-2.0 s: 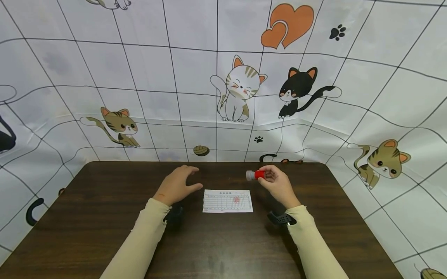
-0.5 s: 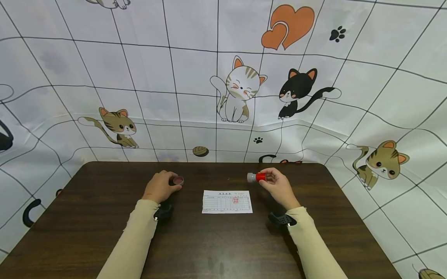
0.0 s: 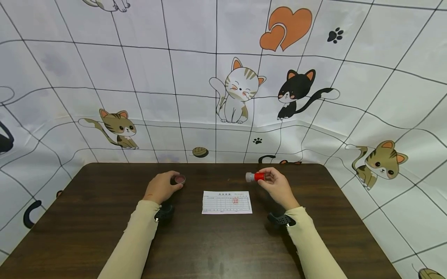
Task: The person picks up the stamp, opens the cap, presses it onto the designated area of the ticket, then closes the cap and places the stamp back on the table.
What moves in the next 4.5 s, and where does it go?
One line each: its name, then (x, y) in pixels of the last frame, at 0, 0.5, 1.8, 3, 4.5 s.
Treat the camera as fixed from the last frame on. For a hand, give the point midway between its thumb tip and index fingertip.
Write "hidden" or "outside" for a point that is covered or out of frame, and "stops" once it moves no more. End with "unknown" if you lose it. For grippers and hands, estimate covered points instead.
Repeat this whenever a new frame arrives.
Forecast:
red stamp with gray base: (257, 177) (255, 176) (247, 177) (239, 179) (230, 184)
translucent round stamp cap: (180, 179) (185, 176) (196, 172) (208, 181) (216, 185)
left hand: (179, 179) (183, 177) (195, 172) (207, 181) (215, 186)
right hand: (256, 177) (254, 176) (246, 176) (238, 179) (229, 185)

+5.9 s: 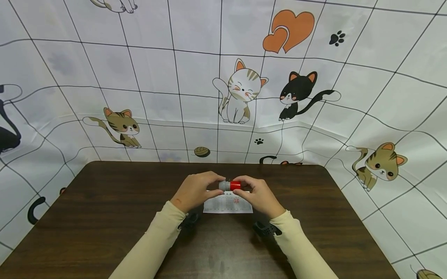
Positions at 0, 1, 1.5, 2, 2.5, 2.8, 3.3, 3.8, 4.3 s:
red stamp with gray base: (234, 185) (234, 186) (235, 185) (235, 185) (238, 184) (243, 182) (254, 175) (262, 171) (264, 170)
translucent round stamp cap: (223, 186) (223, 185) (223, 185) (224, 185) (227, 183) (233, 182) (244, 174) (254, 171) (260, 176)
left hand: (221, 185) (221, 186) (221, 186) (223, 185) (218, 184) (212, 187) (207, 190) (206, 193) (206, 197)
right hand: (230, 188) (230, 188) (231, 187) (231, 188) (236, 184) (240, 182) (252, 175) (261, 171) (260, 168)

